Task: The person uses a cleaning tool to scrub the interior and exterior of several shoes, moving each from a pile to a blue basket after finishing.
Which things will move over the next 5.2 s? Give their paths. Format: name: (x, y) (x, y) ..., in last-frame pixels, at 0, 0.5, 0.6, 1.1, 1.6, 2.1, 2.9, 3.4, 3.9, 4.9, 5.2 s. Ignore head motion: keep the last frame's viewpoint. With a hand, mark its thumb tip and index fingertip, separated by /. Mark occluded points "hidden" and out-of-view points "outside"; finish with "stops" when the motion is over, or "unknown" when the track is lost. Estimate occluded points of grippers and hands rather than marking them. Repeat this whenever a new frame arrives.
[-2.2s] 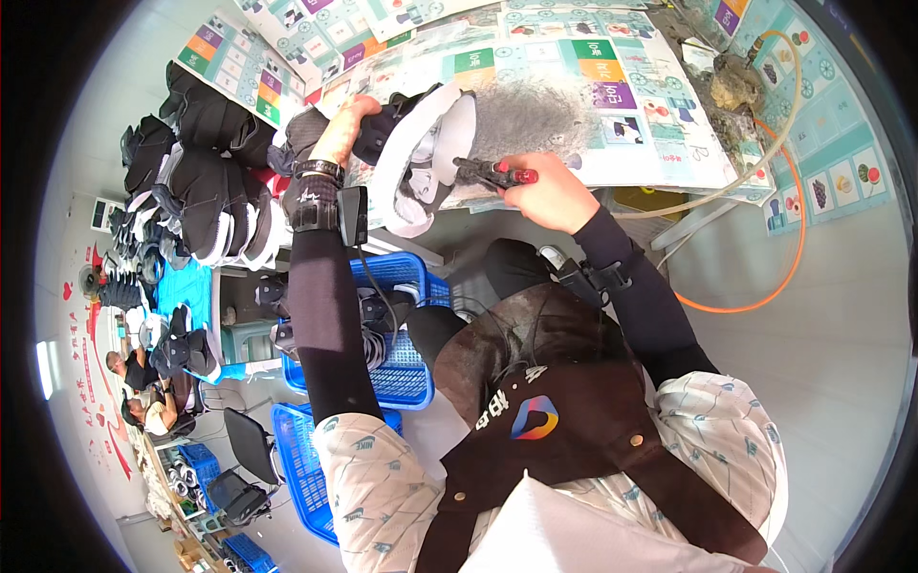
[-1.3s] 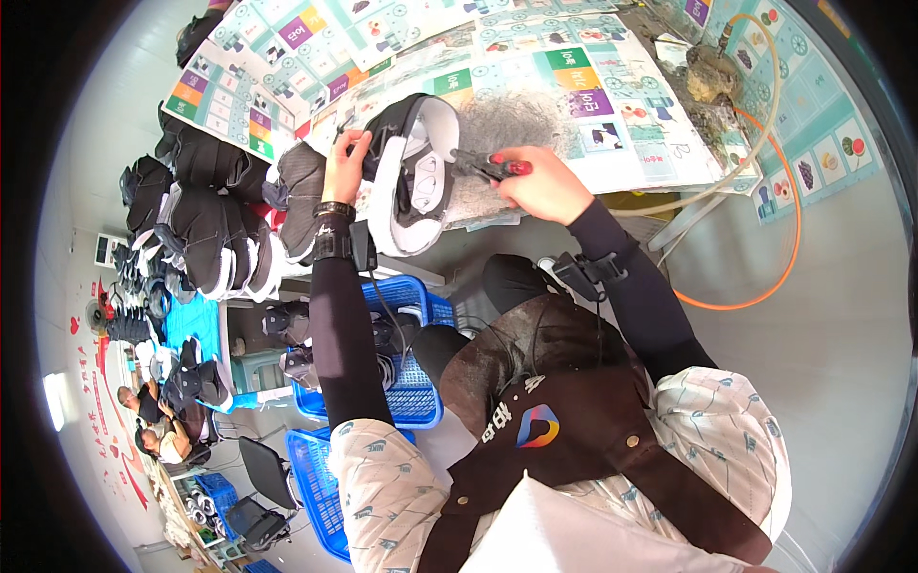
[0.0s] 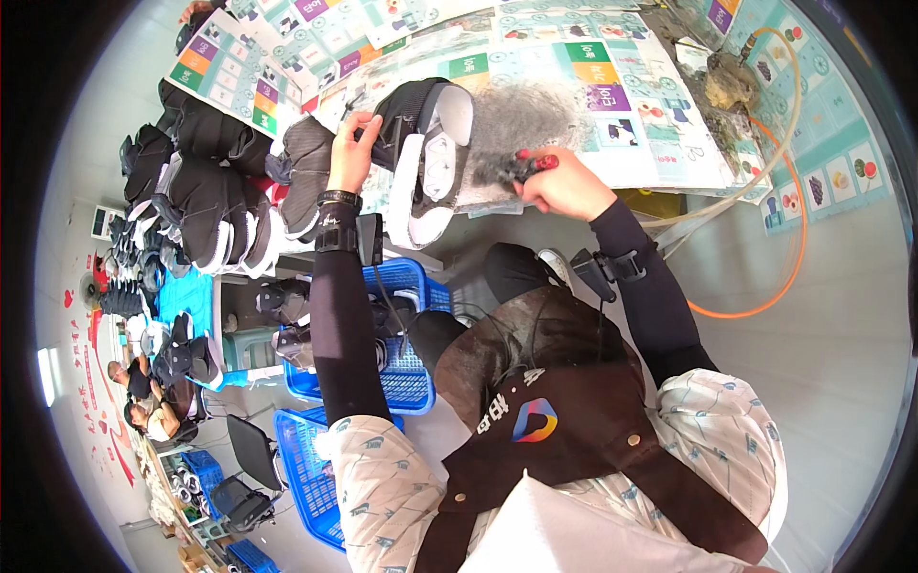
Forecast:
spray gun with red knob: (516, 169) (526, 174) (566, 157) (618, 144) (580, 134) (548, 144) (538, 124) (532, 138) (525, 163) (600, 108) (608, 125)
black shoe upper with white lining: (423, 155) (426, 148) (427, 138) (440, 135) (435, 116) (437, 109) (418, 86) (413, 109) (418, 141) (399, 137) (410, 149)
left hand: (379, 117)/(377, 118) (379, 110)/(376, 107) (383, 98)/(376, 92) (389, 112)/(379, 125) (469, 67)/(455, 63) (486, 62)/(468, 60) (469, 87)/(467, 67) (452, 117)/(445, 102) (439, 180)/(428, 160) (324, 177)/(309, 169) (337, 200)/(315, 184)
right hand: (527, 189)/(525, 187) (536, 199)/(525, 196) (563, 182)/(546, 167) (615, 172)/(599, 147) (579, 154)/(576, 132) (568, 153)/(563, 139) (547, 151)/(545, 129) (540, 152)/(539, 131) (535, 181)/(529, 170) (602, 132)/(611, 114) (475, 143)/(493, 125)

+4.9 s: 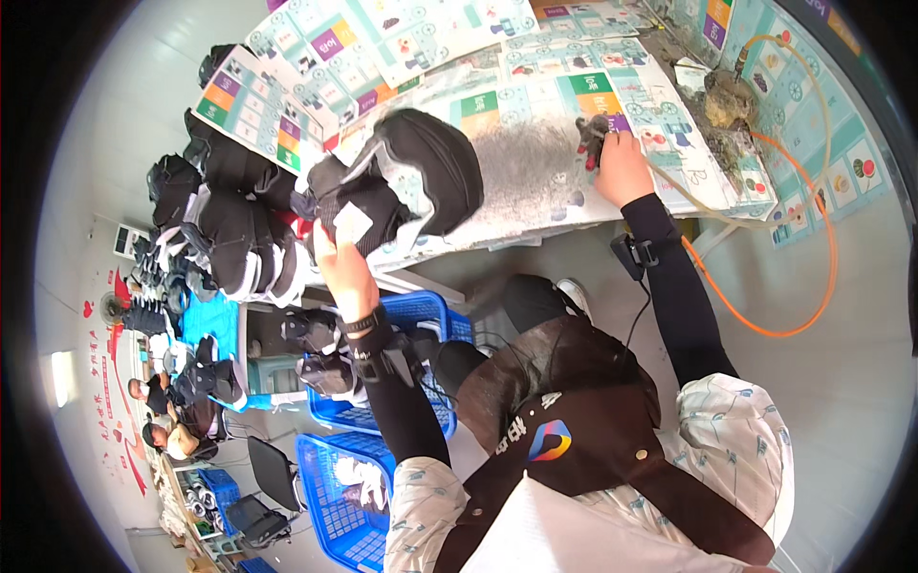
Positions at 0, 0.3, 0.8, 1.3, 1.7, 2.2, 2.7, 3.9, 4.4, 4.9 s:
spray gun with red knob: (595, 139) (599, 158) (599, 158) (588, 153) (599, 132) (558, 199) (580, 214) (572, 250) (615, 212) (582, 248)
black shoe upper with white lining: (409, 179) (418, 192) (404, 206) (401, 191) (452, 173) (452, 174) (452, 174) (448, 168) (450, 152) (455, 165)
left hand: (340, 218)/(326, 210) (353, 241)/(332, 225) (338, 259)/(337, 248) (331, 203)/(339, 193) (412, 137)/(414, 152) (411, 136)/(406, 155) (413, 137)/(407, 156) (411, 131)/(400, 126) (412, 103)/(412, 86) (426, 120)/(427, 105)
right hand: (600, 162)/(608, 142) (475, 185)/(494, 166) (457, 222)/(449, 179) (594, 175)/(600, 144) (598, 146)/(604, 140) (548, 227)/(542, 213) (562, 232)/(561, 222) (571, 266)/(568, 252) (599, 238)/(593, 212) (575, 272)/(573, 256)

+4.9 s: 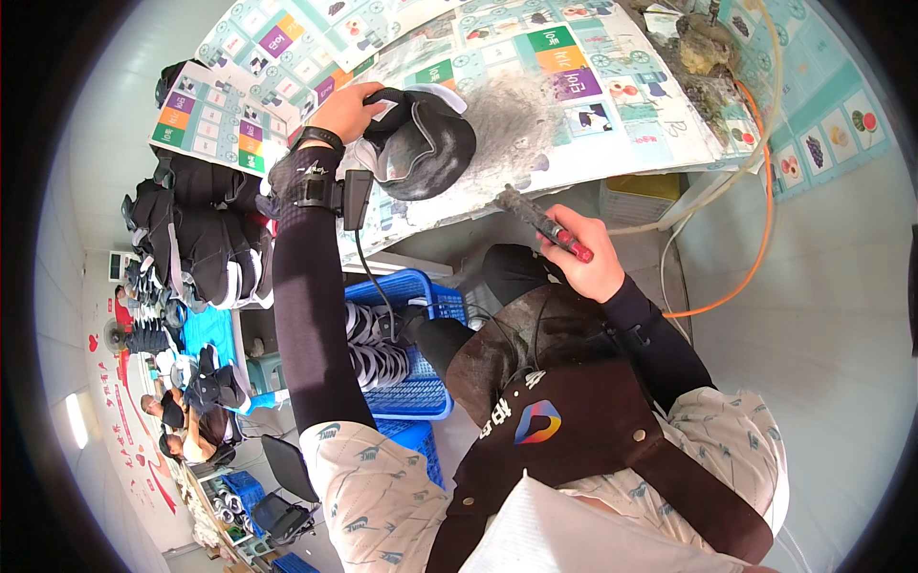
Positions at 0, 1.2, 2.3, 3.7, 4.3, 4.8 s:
spray gun with red knob: (544, 223) (550, 211) (565, 102) stops
black shoe upper with white lining: (419, 142) (428, 137) (109, 346) hidden hidden hidden
black shoe upper with white lining: (296, 207) (296, 207) (296, 207) (314, 195) (315, 220) (396, 266)
left hand: (381, 101)/(382, 84) (382, 106)/(399, 92) (135, 428)/(135, 434) (290, 184)/(278, 185) (266, 209)/(261, 217) (308, 301)/(313, 282)
right hand: (549, 245)/(546, 228) (557, 235)/(549, 215) (544, 155)/(528, 130) (543, 210)/(531, 195) (467, 231)/(450, 218) (417, 224)/(405, 195)

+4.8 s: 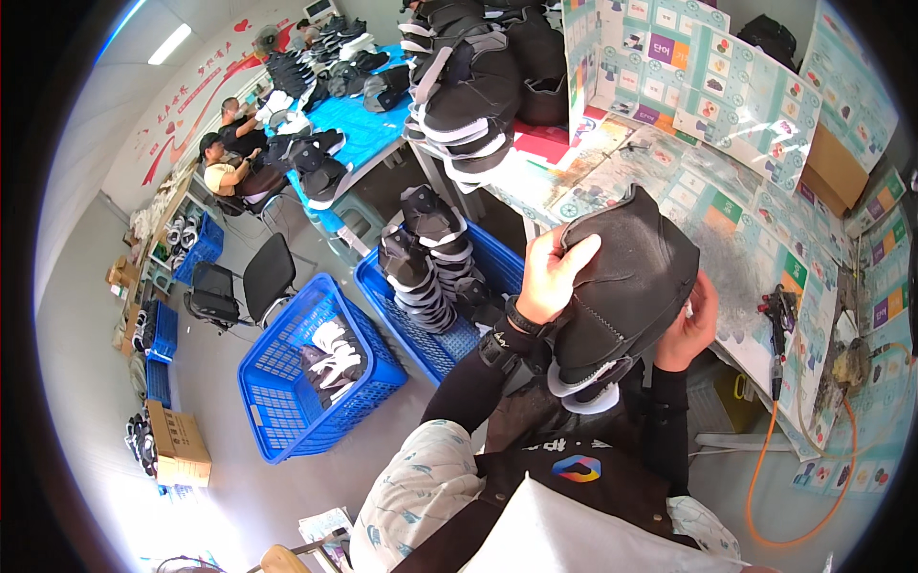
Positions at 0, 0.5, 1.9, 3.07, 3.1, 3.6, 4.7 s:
black shoe upper with white lining: (624, 286) (574, 270) (545, 171) stops
black shoe upper with white lining: hidden hidden (533, 325) (542, 386) (547, 386) (543, 338) (680, 218)
left hand: (596, 240)/(604, 232) (548, 244)/(557, 231) (504, 343)/(494, 303) (507, 334)/(519, 340) (509, 333)/(521, 340) (525, 242)/(540, 232) (651, 172)/(647, 165)
right hand: (680, 287)/(695, 266) (657, 278)/(642, 299) (546, 333)/(547, 330) (571, 359)/(570, 332) (569, 367)/(569, 324) (633, 285)/(637, 263) (659, 288)/(638, 295)

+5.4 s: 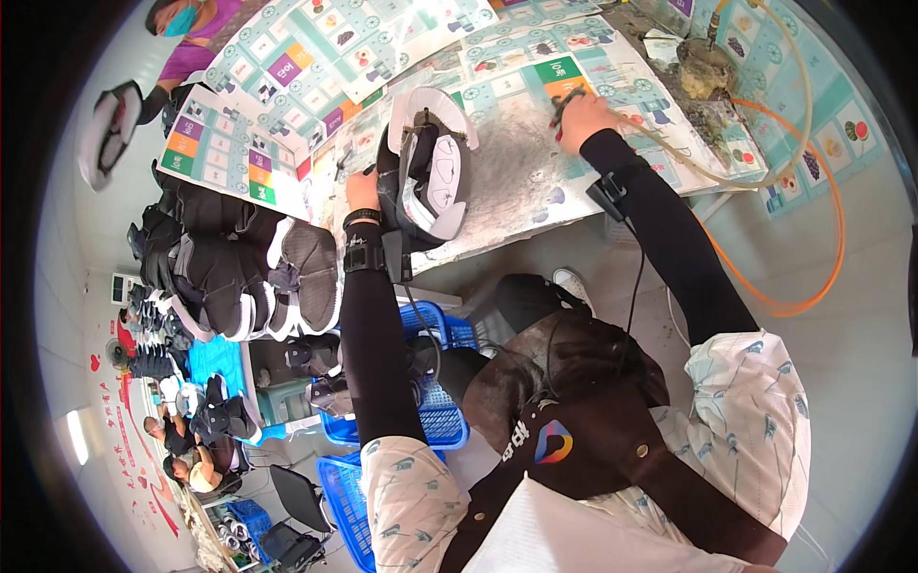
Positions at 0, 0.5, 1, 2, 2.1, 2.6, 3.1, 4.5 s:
spray gun with red knob: (571, 115) (512, 165) (503, 186) (527, 211) (540, 188) (494, 202) (505, 185) (505, 196)
black shoe upper with white lining: (427, 169) (430, 167) (429, 169) (431, 171) (428, 152) (424, 152) (420, 151) (437, 205)
left hand: (380, 161)/(369, 173) (384, 155)/(371, 169) (386, 154)/(378, 167) (372, 150)/(374, 151) (362, 139)/(369, 135) (367, 135)/(379, 140) (370, 148)/(374, 144) (391, 159)/(384, 167)
right hand: (572, 126)/(582, 107) (523, 184)/(518, 174) (515, 193)/(517, 184) (541, 220)/(536, 211) (543, 205)/(541, 190) (515, 205)/(513, 196) (527, 196)/(523, 190) (522, 198)/(520, 186)

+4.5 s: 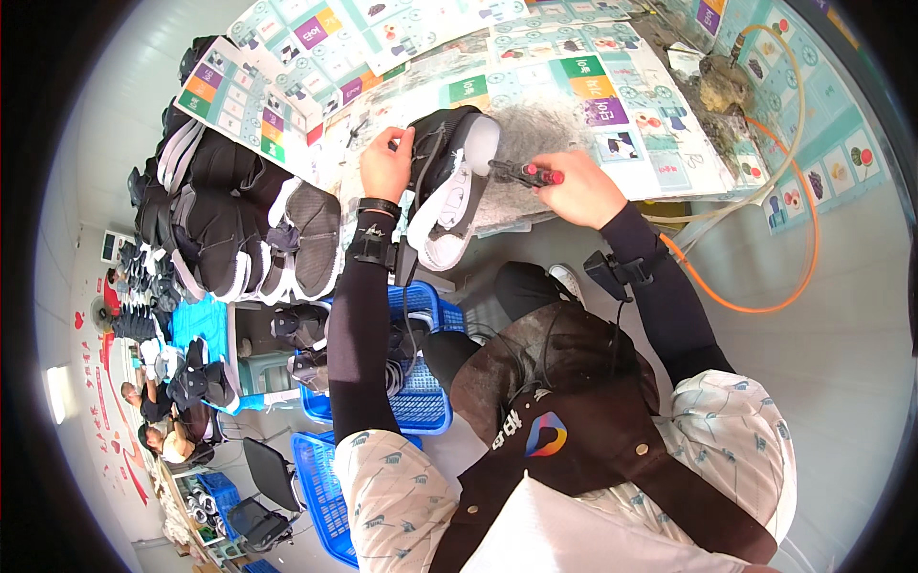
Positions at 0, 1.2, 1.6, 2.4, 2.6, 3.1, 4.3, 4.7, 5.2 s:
spray gun with red knob: (525, 173) (526, 191) (544, 186) (598, 185) (605, 188) (611, 175) (558, 178) (563, 181) (570, 164)
black shoe upper with white lining: (450, 179) (447, 188) (448, 189) (462, 157) (459, 173) (440, 133) (456, 123) (442, 120) (428, 78)
left hand: (410, 128)/(402, 136) (404, 135)/(400, 141) (403, 138)/(398, 145) (465, 133)/(466, 121) (416, 136)/(397, 121) (457, 108)/(460, 97) (511, 98)/(500, 88) (471, 93)/(480, 87) (462, 75)/(475, 56)
right hand: (541, 178)/(539, 167) (532, 210)/(527, 198) (547, 203)/(545, 196) (601, 212)/(586, 192) (610, 216)/(593, 192) (612, 199)/(600, 175) (577, 194)/(576, 182) (570, 198)/(567, 184) (577, 183)/(570, 168)

